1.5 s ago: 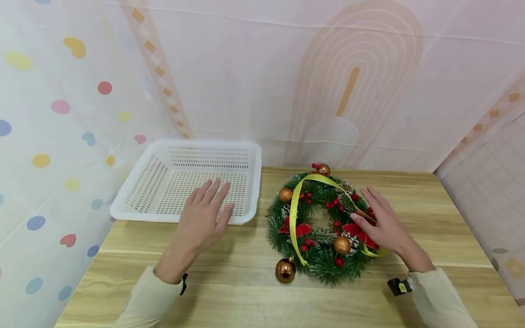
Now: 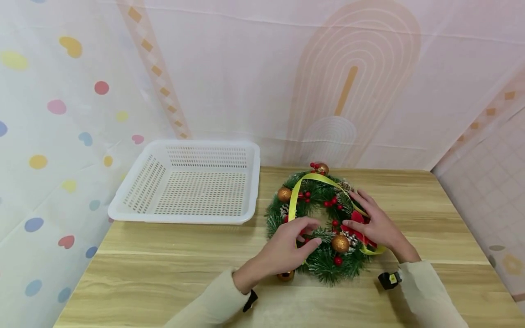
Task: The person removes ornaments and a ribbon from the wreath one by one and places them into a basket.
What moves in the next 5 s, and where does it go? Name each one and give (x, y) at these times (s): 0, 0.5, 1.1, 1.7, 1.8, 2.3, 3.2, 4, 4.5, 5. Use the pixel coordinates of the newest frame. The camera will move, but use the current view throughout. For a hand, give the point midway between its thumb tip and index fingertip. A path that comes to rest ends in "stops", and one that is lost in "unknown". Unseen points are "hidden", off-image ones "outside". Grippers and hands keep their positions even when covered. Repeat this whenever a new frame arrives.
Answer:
glittery gold ball ornament: (340, 243) (340, 243) (341, 243) (339, 239) (338, 233) (329, 222) (322, 216) (313, 208) (270, 191) (230, 186)
left hand: (310, 231) (325, 229) (333, 233) (333, 233) (331, 228) (323, 218) (316, 213) (308, 206) (264, 191) (221, 184)

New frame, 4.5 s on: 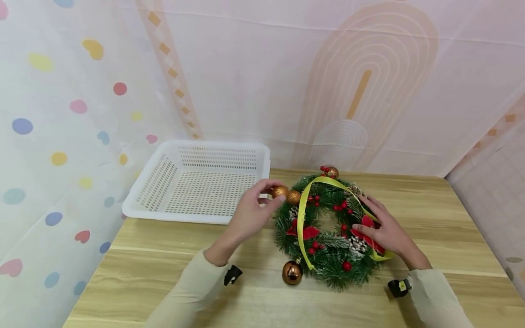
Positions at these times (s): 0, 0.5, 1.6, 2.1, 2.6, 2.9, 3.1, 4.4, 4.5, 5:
glittery gold ball ornament: (280, 193) (240, 187) (204, 185) (205, 186) (215, 202) stops
left hand: (273, 192) (231, 185) (194, 182) (194, 182) (198, 182) (197, 183) (205, 186) (276, 253) (277, 258) (283, 268)

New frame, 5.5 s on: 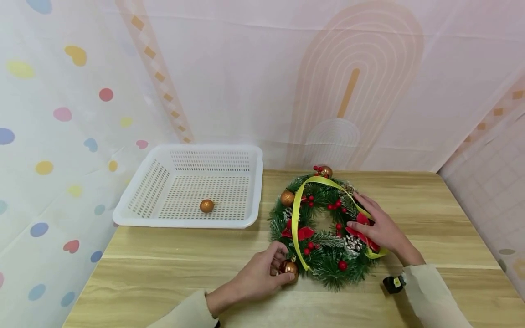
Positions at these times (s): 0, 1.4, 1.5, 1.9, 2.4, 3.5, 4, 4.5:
shiny copper ball ornament: (289, 271) (295, 264) (295, 264) (291, 258) (283, 242) (254, 212) (235, 199) (222, 193)
left hand: (280, 265) (286, 258) (286, 258) (283, 255) (276, 241) (244, 210) (227, 198) (214, 191)

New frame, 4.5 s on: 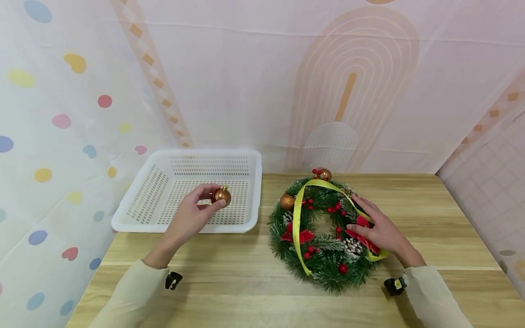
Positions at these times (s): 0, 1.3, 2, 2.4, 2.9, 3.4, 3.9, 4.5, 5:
shiny copper ball ornament: (221, 197) (213, 195) (230, 203) stops
left hand: (213, 195) (204, 192) (228, 194) (248, 200) stops

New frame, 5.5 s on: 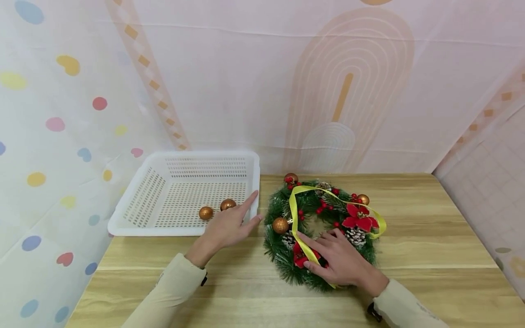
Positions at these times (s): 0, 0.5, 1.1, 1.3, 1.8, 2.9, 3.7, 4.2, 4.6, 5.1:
glittery gold ball ornament: (281, 225) (281, 225) (280, 224) (282, 224) (284, 219) (291, 206) (296, 201) (287, 198) (274, 196) (253, 192)
left hand: (249, 203) (249, 204) (273, 220) (275, 220) (275, 215) (283, 202) (286, 199) (277, 196) (264, 194) (242, 190)
right hand: (288, 247) (294, 238) stops

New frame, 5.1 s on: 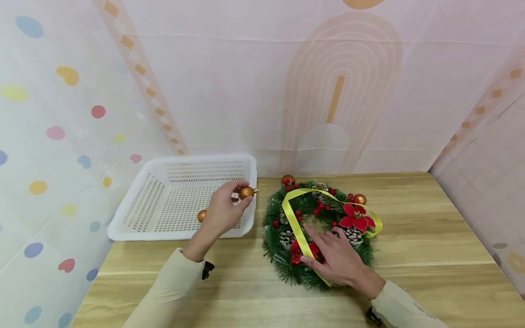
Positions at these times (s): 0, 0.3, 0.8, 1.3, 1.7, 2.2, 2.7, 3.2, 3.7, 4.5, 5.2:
glittery gold ball ornament: (246, 192) (235, 193) (221, 196) (216, 196) (230, 206) stops
left hand: (239, 192) (230, 192) (216, 194) (212, 193) (213, 193) (239, 195) (248, 197) stops
right hand: (291, 240) (290, 240) (290, 240) (291, 240) (291, 240) (290, 240) (291, 241) (298, 241) (283, 219) (270, 221) (275, 232)

